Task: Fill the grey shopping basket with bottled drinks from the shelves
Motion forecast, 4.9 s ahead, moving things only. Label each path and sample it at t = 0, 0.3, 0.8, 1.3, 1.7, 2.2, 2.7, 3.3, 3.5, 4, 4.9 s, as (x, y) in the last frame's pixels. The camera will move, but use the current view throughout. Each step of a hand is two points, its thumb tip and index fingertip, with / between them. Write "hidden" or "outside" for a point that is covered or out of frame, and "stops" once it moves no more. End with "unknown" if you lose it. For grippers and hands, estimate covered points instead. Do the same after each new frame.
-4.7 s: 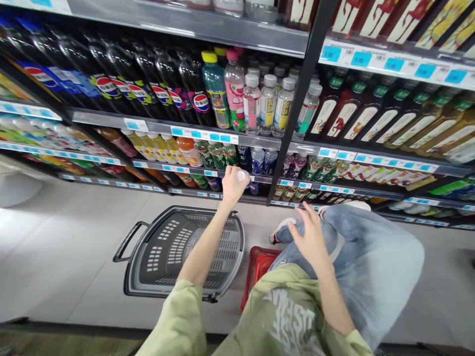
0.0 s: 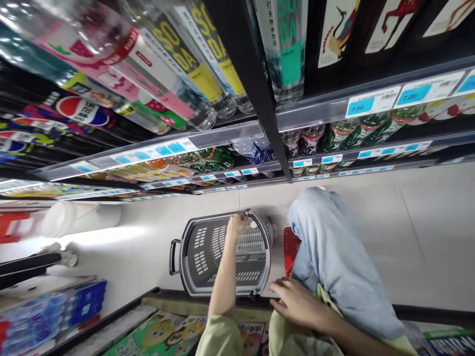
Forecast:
clear bottle with blue label and white cap: (244, 220) (254, 223) stops
clear bottle with blue label and white cap: (249, 149) (249, 149) (256, 152) (254, 153) (255, 152) (253, 152) (231, 210) (275, 273) (280, 265) (289, 268) (281, 260)
left hand: (248, 215)/(247, 221) (233, 158)/(223, 149) (252, 135)/(243, 128) (251, 145)/(242, 146) (254, 143)/(247, 139) (252, 144)/(245, 142) (219, 197)/(204, 202) (256, 244)/(254, 250) (263, 230)/(261, 237) (268, 238)/(266, 245) (270, 226)/(270, 233)
right hand: (273, 300)/(267, 294) (315, 304)/(305, 297) (353, 299)/(390, 299) (357, 307)/(398, 305) (358, 310)/(398, 309) (357, 310)/(386, 313) (364, 315)/(393, 317) (302, 326)/(289, 276) (302, 321)/(291, 271) (312, 263)/(300, 299) (294, 300)/(292, 263)

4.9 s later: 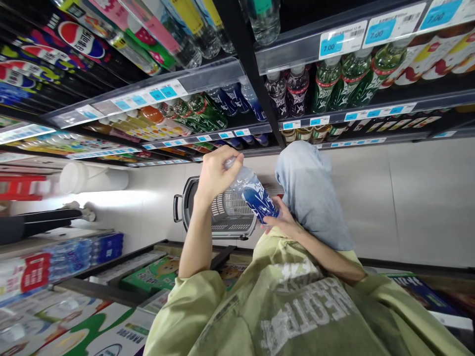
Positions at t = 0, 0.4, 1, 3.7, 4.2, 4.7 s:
clear bottle with blue label and white cap: (253, 192) (256, 189) (251, 194) hidden (256, 205) (256, 205)
left hand: (241, 156)/(242, 164) (234, 158)/(235, 165) (228, 183)/(229, 179) unknown
right hand: (261, 221)/(266, 203) (272, 207)/(281, 198) (283, 196)/(272, 201) (254, 211)/(252, 212) (256, 214)/(255, 215) (257, 216)/(256, 216)

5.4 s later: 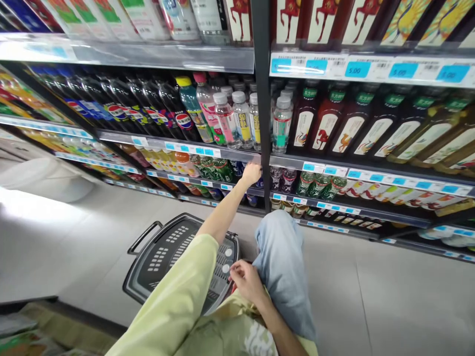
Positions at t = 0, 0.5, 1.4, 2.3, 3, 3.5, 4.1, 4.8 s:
clear bottle with blue label and white cap: (257, 173) (245, 178) (268, 253) (291, 228) (284, 228) (291, 235) (294, 233) (296, 231)
left hand: (259, 169)/(263, 165) (247, 179)/(246, 175) (277, 231)/(272, 226) (292, 192)/(303, 190) (282, 197)/(290, 187) (280, 200)/(291, 190) (285, 200)/(290, 188) (287, 203)/(293, 191)
right hand: (230, 271)/(229, 271) (229, 271)/(230, 269) (283, 257)/(257, 271) (301, 248)/(280, 248) (296, 246)/(272, 252) unknown

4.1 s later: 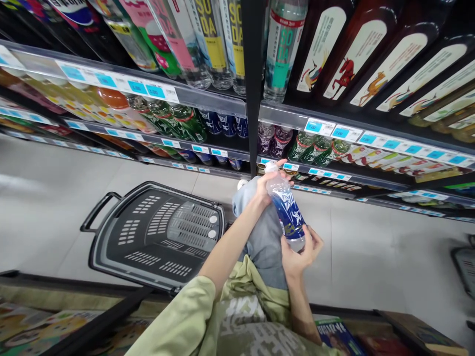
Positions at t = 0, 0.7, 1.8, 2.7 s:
left hand: (278, 172)/(283, 156) (282, 177)/(287, 160) (290, 177)/(290, 168) (295, 179)/(294, 169)

